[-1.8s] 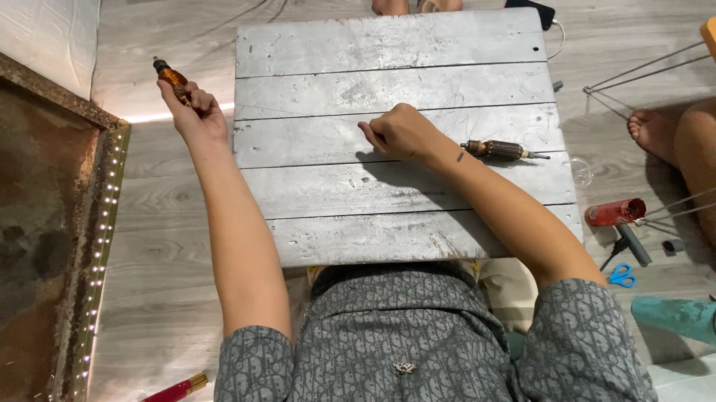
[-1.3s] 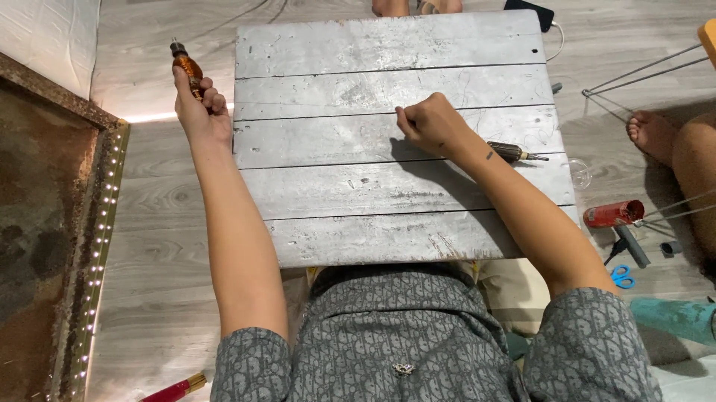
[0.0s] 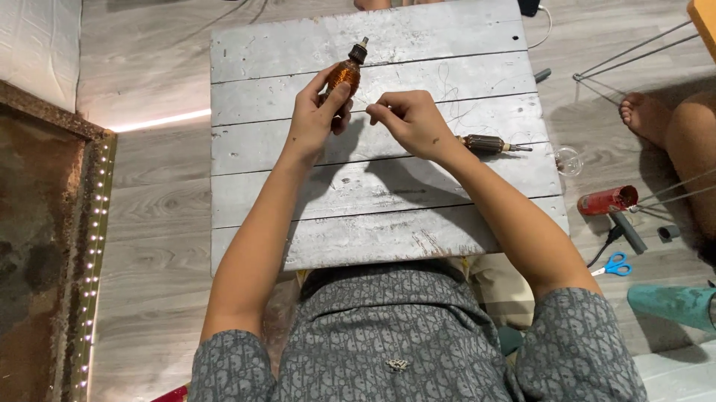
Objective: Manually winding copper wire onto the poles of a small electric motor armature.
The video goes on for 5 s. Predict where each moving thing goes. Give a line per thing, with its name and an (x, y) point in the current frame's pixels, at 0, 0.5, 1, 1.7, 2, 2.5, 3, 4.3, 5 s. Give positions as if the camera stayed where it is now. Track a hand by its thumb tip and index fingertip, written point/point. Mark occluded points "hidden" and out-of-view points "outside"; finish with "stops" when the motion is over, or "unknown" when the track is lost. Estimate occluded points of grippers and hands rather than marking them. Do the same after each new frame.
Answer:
copper-wound motor armature: (345, 78) (346, 92) (381, 135) (372, 143) (379, 155) (342, 92) (377, 167) (348, 89) (187, 29)
dark bare motor armature: (484, 144) (484, 144) (484, 144) (484, 144) (484, 144) (484, 144) (484, 144) (471, 146) (521, 132)
left hand: (347, 83)/(346, 65) (334, 98)/(337, 91) (382, 144)/(371, 133) (362, 153)/(362, 130) (373, 167)/(371, 148) (336, 104)/(336, 74) (366, 173)/(377, 155) (345, 100)/(355, 72) (190, 36)/(190, 21)
right hand: (367, 107)/(374, 126) (371, 115)/(372, 136) (390, 114)/(400, 120) (388, 133)/(374, 137) (400, 115)/(389, 117) (377, 127)/(371, 131) (390, 129)/(387, 133) (498, 156)/(487, 130) (565, 122)/(560, 125)

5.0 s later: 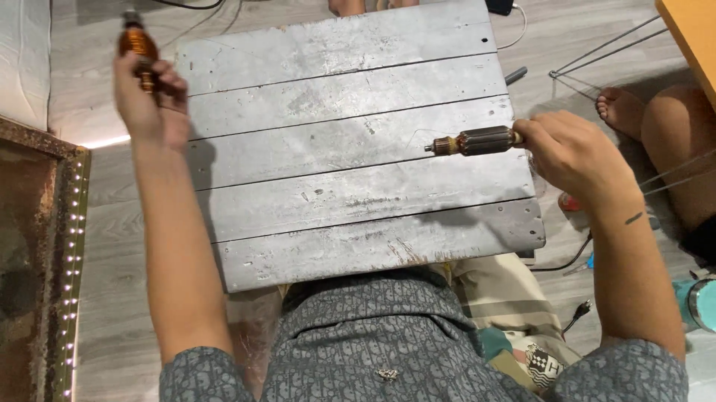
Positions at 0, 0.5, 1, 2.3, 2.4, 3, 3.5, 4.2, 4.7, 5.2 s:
copper-wound motor armature: (138, 48) (138, 48) (140, 47) (335, 94) (358, 153) (321, 98) (341, 128) (348, 156) (325, 102) (268, 81)
dark bare motor armature: (483, 141) (519, 89) (443, 81) (429, 137) stops
left hand: (140, 56)/(141, 40) (14, 138)/(31, 129) (144, 81)/(136, 9) (322, 131)/(322, 79) (338, 174)/(343, 135) (314, 122)/(301, 100) (330, 148)/(326, 125) (343, 170)/(336, 153) (320, 118)/(330, 80) (270, 84)/(277, 80)
right hand: (527, 128)/(523, 131) (548, 99)/(556, 103) (466, 90)/(479, 83) (368, 154)/(364, 177) (376, 163)/(366, 174) (360, 162)/(361, 181) (365, 164)/(362, 181) (365, 146)/(364, 155) (357, 132)/(349, 143) (352, 129)/(335, 102)

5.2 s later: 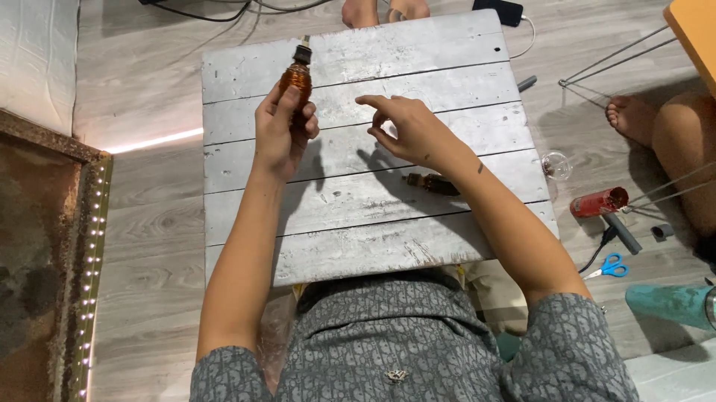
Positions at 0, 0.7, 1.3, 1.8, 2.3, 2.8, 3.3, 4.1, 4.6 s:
copper-wound motor armature: (295, 85) (225, 81) (295, 92) (322, 101) (318, 101) (328, 103) (272, 87) (210, 78) (252, 85)
left hand: (297, 87)/(302, 84) (219, 78)/(232, 88) (296, 94)/(302, 86) (324, 106)/(329, 101) (322, 104)/(326, 99) (329, 110)/(335, 97) (264, 87)/(279, 86) (199, 80)/(217, 77) (242, 84)/(256, 80)
right hand: (373, 131)/(357, 104) (402, 105)/(389, 100) (363, 136)/(355, 102) (359, 139)/(351, 124) (359, 138)/(359, 134) (358, 151)/(361, 145) (378, 124)/(366, 97) (436, 77)/(440, 81) (429, 93)/(415, 82)

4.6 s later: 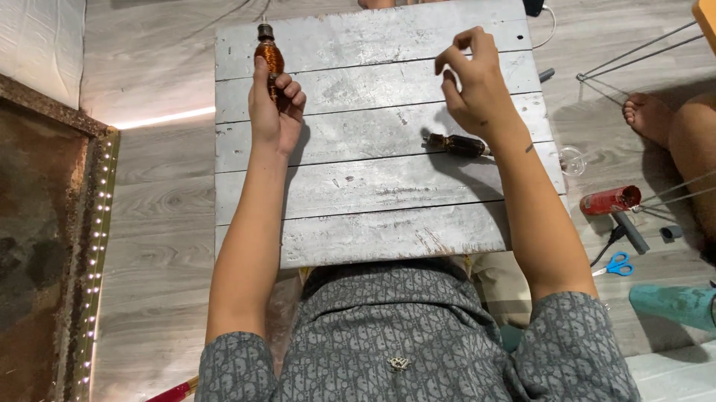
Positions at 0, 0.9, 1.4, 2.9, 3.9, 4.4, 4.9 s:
copper-wound motor armature: (270, 61) (248, 57) (270, 61) (274, 61) (30, 90) (92, 71) (368, 56)
left hand: (259, 59)/(273, 57) (240, 57)/(255, 55) (261, 59)/(273, 59) (267, 60)/(278, 61) (27, 90)/(41, 98) (88, 68)/(95, 61) (374, 70)/(375, 37)
right hand: (452, 76)/(439, 64) (419, 108)/(402, 113) (423, 103)/(407, 101) (395, 83)/(392, 87) (663, 26)/(667, 27) (670, 63)/(680, 64) (365, 105)/(354, 79)

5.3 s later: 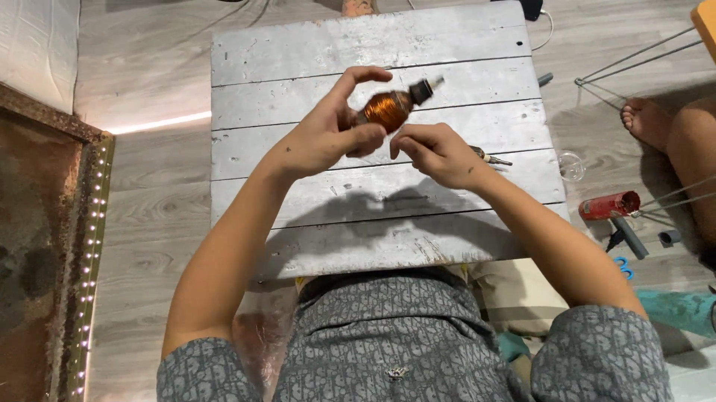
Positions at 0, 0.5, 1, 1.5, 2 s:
copper-wound motor armature: (387, 111) (380, 132) (381, 196) (400, 182) (351, 116)
left hand: (385, 136)/(390, 88) (381, 153)/(365, 125) (370, 214)/(373, 184) (398, 203)/(389, 172) (356, 131)/(344, 111)
right hand: (401, 143)/(397, 158) (396, 165)/(408, 175) (429, 158)/(424, 163) (398, 130)/(415, 120) (377, 132)/(381, 136)

